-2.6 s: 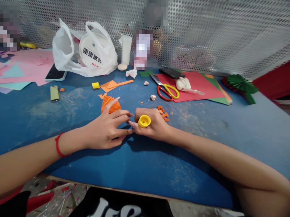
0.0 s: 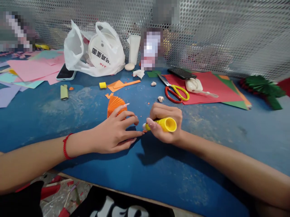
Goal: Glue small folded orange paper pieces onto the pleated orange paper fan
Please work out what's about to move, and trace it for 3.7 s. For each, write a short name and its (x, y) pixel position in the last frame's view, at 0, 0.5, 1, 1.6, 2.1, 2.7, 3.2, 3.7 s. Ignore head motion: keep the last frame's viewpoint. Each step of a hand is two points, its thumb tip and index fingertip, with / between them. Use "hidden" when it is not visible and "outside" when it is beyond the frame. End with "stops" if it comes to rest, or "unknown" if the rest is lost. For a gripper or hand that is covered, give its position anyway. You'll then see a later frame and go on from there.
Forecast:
yellow glue stick: (162, 125) (155, 124) (155, 123) (157, 124) (162, 119) (157, 127) (160, 125) (156, 122)
small folded orange paper piece: (145, 132) hidden hidden hidden (146, 131) (146, 131) (144, 130) (137, 123)
left hand: (133, 139)/(143, 135) (134, 138)/(141, 135) (133, 140)/(142, 135) (131, 138)/(142, 135) (130, 139)/(142, 135) (132, 138)/(140, 135) (132, 136)/(138, 133) (134, 126)/(136, 125)
right hand: (147, 120)/(156, 128) (140, 123)/(152, 129) (141, 123)/(153, 128) (141, 124)/(153, 128) (147, 121)/(153, 123) (158, 127)/(149, 132) (155, 126)/(150, 131) (147, 124)/(142, 125)

